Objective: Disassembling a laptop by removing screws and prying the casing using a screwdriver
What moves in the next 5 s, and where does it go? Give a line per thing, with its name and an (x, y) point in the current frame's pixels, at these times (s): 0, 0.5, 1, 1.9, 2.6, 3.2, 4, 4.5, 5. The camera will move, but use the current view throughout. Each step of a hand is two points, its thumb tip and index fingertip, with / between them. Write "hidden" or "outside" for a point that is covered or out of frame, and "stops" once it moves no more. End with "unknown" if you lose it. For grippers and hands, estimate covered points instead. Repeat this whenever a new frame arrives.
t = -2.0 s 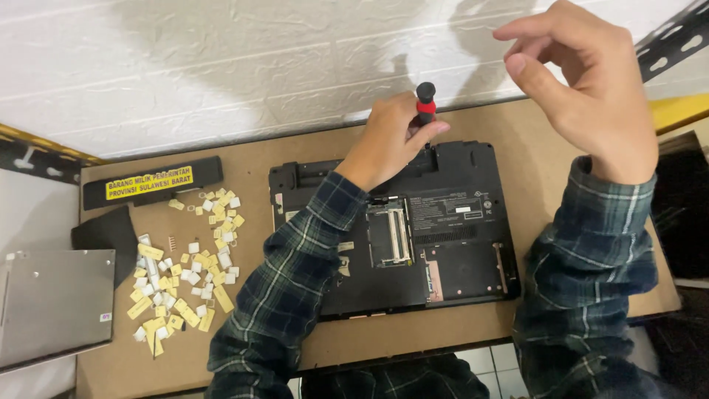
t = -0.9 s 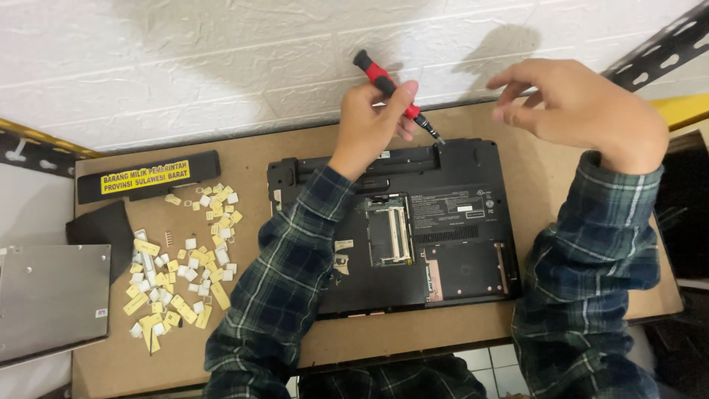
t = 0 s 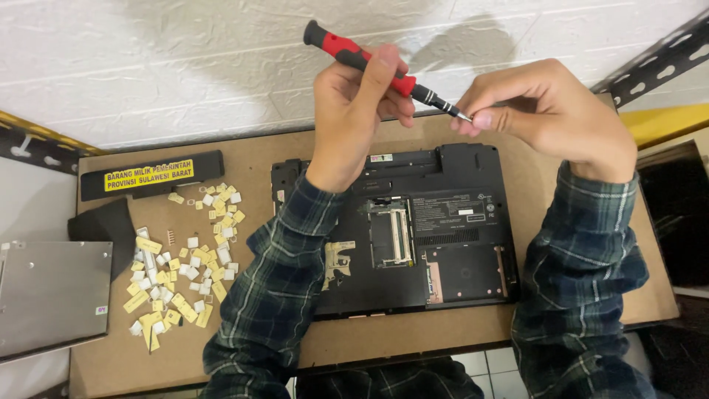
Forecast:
red and black screwdriver: (382, 71) (370, 79) (363, 77) (349, 98) (359, 116) (374, 122) (332, 90) (184, 105) (125, 297)
tiny metal screw: (471, 121) (478, 137) (475, 127) (470, 134) (463, 131) hidden hidden hidden hidden
left hand: (390, 57)/(406, 76) (400, 71)/(407, 88) (390, 67)/(398, 83) (400, 89)/(402, 102) (422, 104)/(417, 111) (438, 113)/(421, 115) (387, 75)/(380, 86) (234, 114)/(278, 110) (158, 307)/(149, 282)
right hand: (467, 123)/(455, 129) (472, 152)/(477, 151) (453, 148)/(463, 139) (452, 137)/(468, 136) (452, 124)/(469, 136) (438, 128)/(463, 133) (467, 115)/(466, 108) (514, 101)/(518, 111) (515, 306)/(502, 285)

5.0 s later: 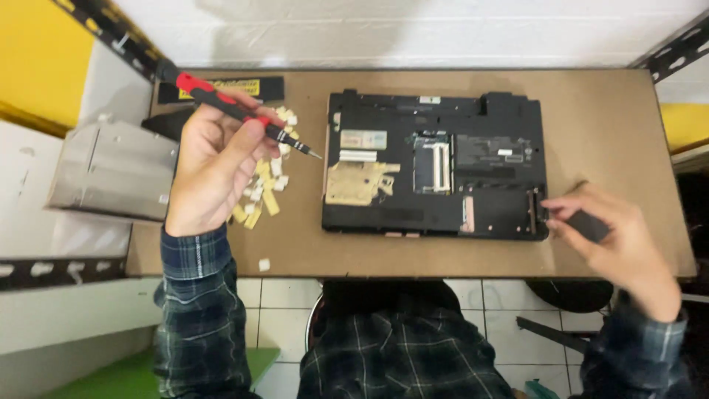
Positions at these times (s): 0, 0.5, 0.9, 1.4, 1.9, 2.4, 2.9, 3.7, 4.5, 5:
red and black screwdriver: (236, 109) (231, 176) (228, 185) (218, 183) (211, 186) (221, 185) (204, 129) (242, 115) (230, 110) (212, 153)
left hand: (260, 126)/(256, 104) (243, 182)/(254, 181) (246, 190)/(246, 182) (235, 189)/(232, 181) (226, 186)/(224, 181) (243, 187)/(230, 173) (218, 133)/(213, 139) (251, 122)/(251, 114) (248, 131)/(245, 123) (217, 162)/(214, 159)
right hand: (552, 231)/(543, 209) (519, 230)/(524, 226) (530, 230)/(529, 234) (534, 231)/(532, 240) (537, 229)/(531, 238) (536, 229)/(532, 238) stops

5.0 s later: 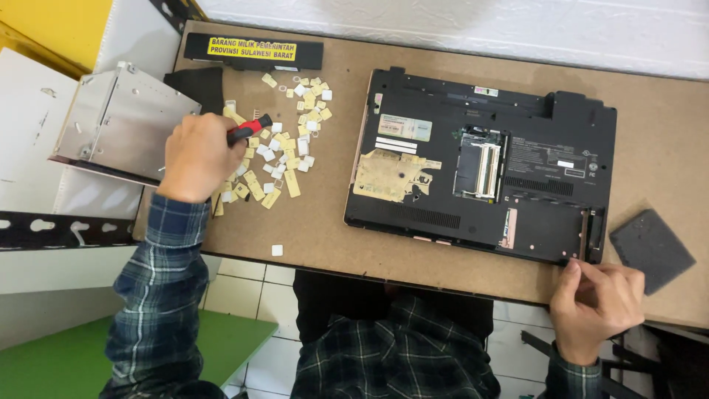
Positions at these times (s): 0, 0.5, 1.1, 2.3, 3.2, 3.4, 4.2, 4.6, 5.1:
red and black screwdriver: (236, 134) (241, 129) (340, 150) (497, 144) (470, 44) (469, 48) (535, 81) (545, 87) (554, 95)
left hand: (240, 144)/(237, 141) (244, 141)/(231, 141) (362, 186)/(359, 186) (527, 169)/(515, 169) (485, 76)/(478, 73) (485, 76)/(476, 73) (541, 95)/(531, 89) (548, 101)/(536, 100) (546, 99)/(534, 97)
right hand: (578, 256)/(575, 267) (578, 256)/(576, 266) (506, 270)/(512, 255) (537, 167)/(535, 173) (586, 104)/(591, 91) (551, 122)/(588, 85) (601, 98)/(592, 101) (603, 96)/(596, 93) (605, 98)/(595, 92)

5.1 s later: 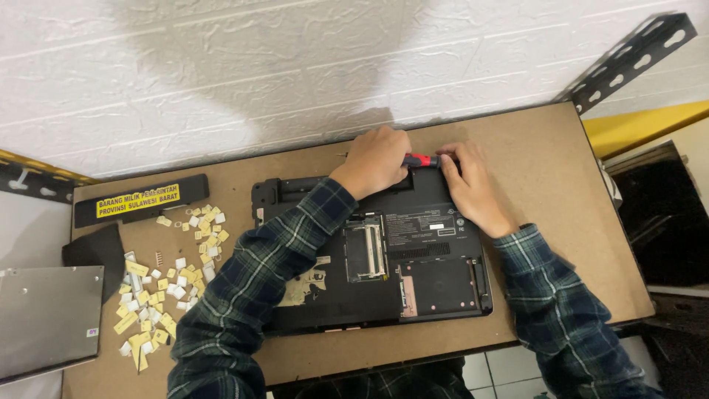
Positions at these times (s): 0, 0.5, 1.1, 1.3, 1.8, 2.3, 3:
red and black screwdriver: (408, 161) (396, 151) (405, 159) (404, 159) (394, 150) (395, 157) (393, 156)
left hand: (403, 165)/(393, 167) (405, 164)/(390, 162) (406, 171)/(396, 170) (405, 169)/(396, 170) (405, 170)/(401, 165) stops

